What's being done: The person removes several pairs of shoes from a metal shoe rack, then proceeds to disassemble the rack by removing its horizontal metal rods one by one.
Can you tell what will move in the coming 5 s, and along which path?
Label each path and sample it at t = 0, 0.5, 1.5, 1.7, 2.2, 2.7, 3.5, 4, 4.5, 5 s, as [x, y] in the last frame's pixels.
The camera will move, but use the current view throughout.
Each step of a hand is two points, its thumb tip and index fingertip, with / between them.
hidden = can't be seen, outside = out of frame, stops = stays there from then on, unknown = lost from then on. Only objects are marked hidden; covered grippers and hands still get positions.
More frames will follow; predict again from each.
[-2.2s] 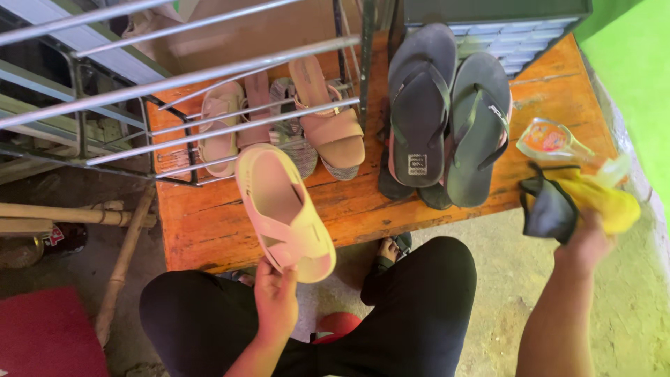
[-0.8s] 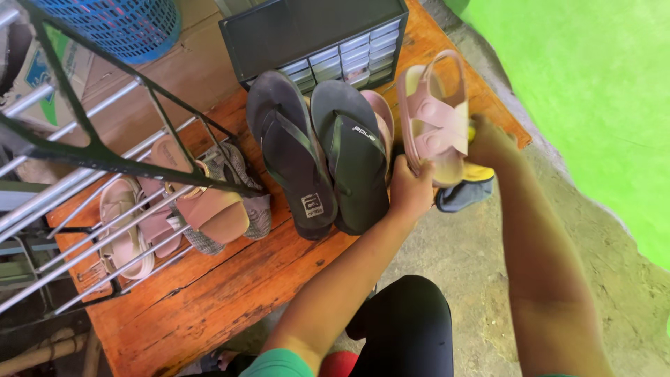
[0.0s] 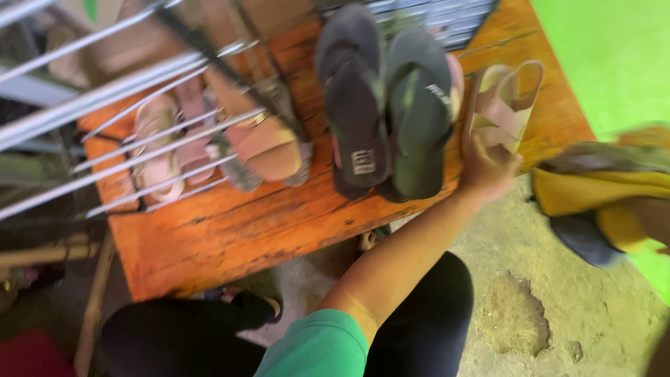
yellow and gray cloth: [597, 204] [408, 282] [241, 264] stops
clear spray bottle with orange label: hidden [369, 213] [191, 236] stops
tan slide sandal: [256, 128] [256, 128] [256, 128] [274, 128] [271, 130] [254, 148] [434, 245] [495, 133] [471, 95] [488, 107]
left hand: [519, 152]/[471, 126] [328, 301]/[308, 237] [217, 219]/[185, 204] [253, 208]/[229, 189] [226, 201]/[213, 194] [238, 206]/[224, 194] [405, 288]/[400, 277] [479, 221]/[497, 188] [471, 164]/[474, 136] [475, 172]/[483, 148]
right hand: [575, 195]/[607, 194] [414, 246]/[419, 219] [330, 168]/[312, 178] [327, 151]/[322, 154] [309, 158]/[306, 153] [298, 178]/[296, 173] [468, 295]/[457, 281] [491, 186]/[483, 179] [473, 135]/[486, 134] [490, 145]/[516, 136]

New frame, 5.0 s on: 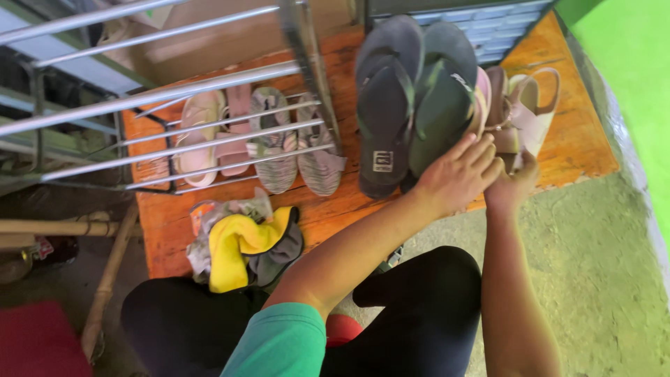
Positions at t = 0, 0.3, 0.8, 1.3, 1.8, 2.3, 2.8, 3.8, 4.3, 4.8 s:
tan slide sandal: [500, 117] [506, 131] stops
pink cross-strap sandal: [199, 138] [199, 138] [199, 138] [199, 136] [206, 150] [197, 162] [193, 196] [213, 209] [190, 268] [243, 272]
tan slide sandal: [237, 131] [237, 131] [237, 131] [237, 131] [241, 140] [235, 147] [229, 180] [260, 180] [254, 196] [303, 242]
left hand: [485, 177]/[494, 154] [424, 213]/[429, 176] [213, 190]/[187, 178] [215, 184]/[169, 161] [204, 174]/[210, 171] [199, 185]/[198, 179] [198, 224]/[200, 218] [205, 253]/[212, 222] [183, 296]/[160, 265] [233, 316]/[217, 291]
right hand: [500, 157]/[525, 150] [447, 184]/[473, 170] [257, 212]/[263, 192] [252, 164]/[251, 168] [262, 159]/[260, 161] [252, 170]/[250, 166] [263, 207]/[255, 193] [288, 213]/[285, 200] [281, 225]/[274, 203] [332, 286]/[325, 255]

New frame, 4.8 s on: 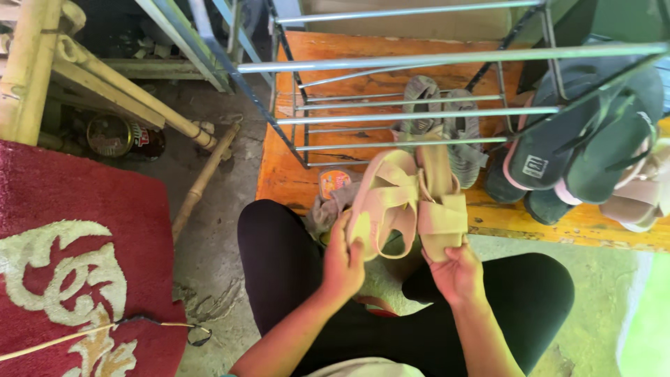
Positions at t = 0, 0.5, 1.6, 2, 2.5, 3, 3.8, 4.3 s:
pink cross-strap sandal: [384, 204] [480, 220] outside outside [647, 171] stops
tan slide sandal: [441, 201] [556, 249] outside outside outside stops
gray knit sneaker: [421, 110] [421, 110] [421, 110] [421, 110] [421, 110] [421, 110] [417, 120] [417, 137]
left hand: [356, 240]/[349, 213] [442, 275]/[428, 244] [633, 231]/[650, 186] [641, 247]/[659, 197] [489, 224]/[483, 192] [421, 168]/[405, 150] [411, 145]/[396, 135] [411, 166]/[393, 145]
right hand: [450, 250]/[446, 222] [520, 292]/[515, 262] outside outside outside [470, 177]/[483, 160] [435, 173]/[455, 142] [447, 174]/[457, 155]

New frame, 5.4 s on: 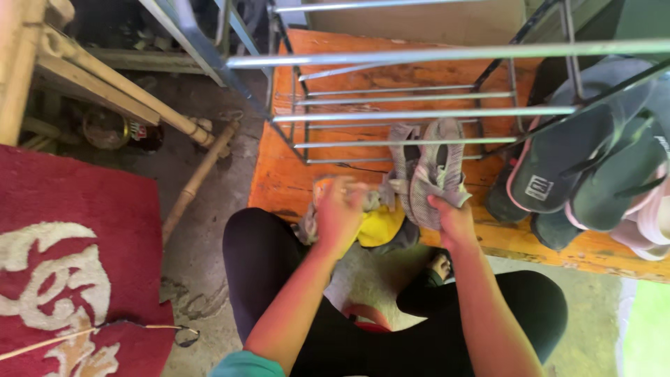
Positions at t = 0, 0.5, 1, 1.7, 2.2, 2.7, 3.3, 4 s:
gray knit sneaker: [403, 162] [403, 162] [396, 181] outside [666, 147] outside [655, 160] [655, 160]
gray knit sneaker: [439, 173] [437, 153] [442, 193] outside outside outside outside outside
metal shoe rack: [403, 79] [408, 54] [424, 40] stops
left hand: [363, 187]/[351, 180] [309, 127]/[294, 118] [406, 196]/[399, 184] [661, 198]/[650, 171] [643, 179]/outside outside [626, 214]/[654, 159] [454, 159]/[444, 105]
right hand: [430, 196]/[435, 178] [429, 177]/[435, 160] [432, 217]/[436, 201] outside [668, 203]/outside outside [659, 204]/outside [524, 157]/[551, 135]

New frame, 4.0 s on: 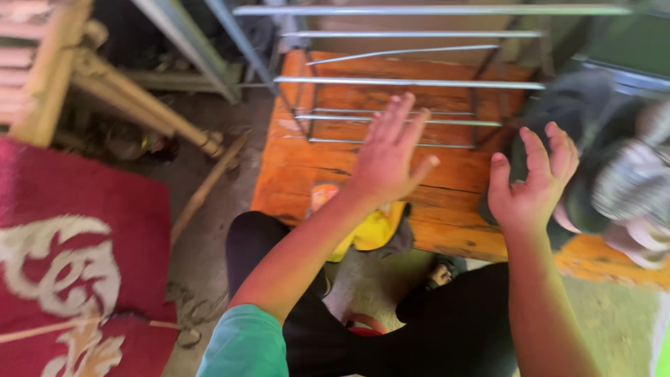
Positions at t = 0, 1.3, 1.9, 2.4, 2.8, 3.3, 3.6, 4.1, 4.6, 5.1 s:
metal shoe rack: [403, 68] [395, 42] [397, 43] [393, 41] [413, 42] [416, 48] [416, 57] [412, 59] [409, 60] [408, 53]
silver metal rod: [408, 83] [403, 74] [405, 86] [399, 69] [407, 96] [391, 102] [394, 108] [410, 152] [391, 146] [385, 130]
silver metal rod: [398, 119] [398, 119] [398, 119] [398, 119] [398, 119] [398, 119] [398, 119] [398, 119] [398, 119] [391, 103]
left hand: [433, 159]/[422, 109] [281, 80]/[276, 62] [264, 83]/[249, 52] [360, 91]/[362, 75] [368, 109]/[369, 89] [338, 116]/[349, 102] [351, 123]/[357, 110] [376, 165]/[381, 155] [376, 152]/[377, 144] [372, 117]/[373, 102]
right hand: [499, 157]/[521, 137] [307, 74]/[319, 77] [310, 101]/[314, 93] [451, 102]/[459, 86] [522, 99]/[543, 85] [549, 89]/[544, 89] [547, 101]/[545, 97] [519, 121]/[525, 112] [514, 114]/[513, 110] [500, 117]/[505, 112]

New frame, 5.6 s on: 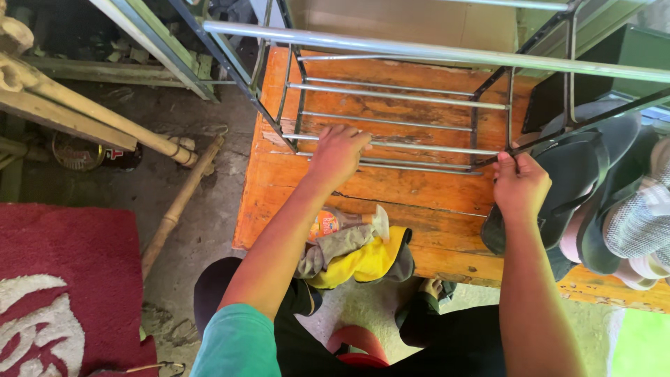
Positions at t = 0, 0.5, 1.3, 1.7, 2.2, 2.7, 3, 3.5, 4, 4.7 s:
metal shoe rack: [403, 73] [397, 70] [409, 75] [416, 77] [406, 77] [406, 77] [402, 77] [406, 80] [410, 77] [412, 89]
silver metal rod: [393, 145] [384, 158] [356, 133] [376, 164] [401, 175] [396, 175] [391, 184] stops
left hand: [357, 149]/[366, 146] [362, 159]/[356, 161] [334, 147]/[335, 149] [357, 165]/[353, 166] [359, 174]/[359, 169] [343, 174]/[345, 170] [328, 166]/[324, 165] [301, 148]/[292, 133] [307, 139]/[293, 141] [380, 166]/[392, 156]
right hand: [502, 153]/[502, 150] [497, 153]/[498, 150] [508, 156]/[503, 161] [509, 161]/[519, 164] [438, 181]/[437, 172] [440, 184]/[441, 171] [425, 184]/[426, 170] [336, 164]/[336, 147] [344, 162]/[346, 148] [478, 171]/[479, 168]

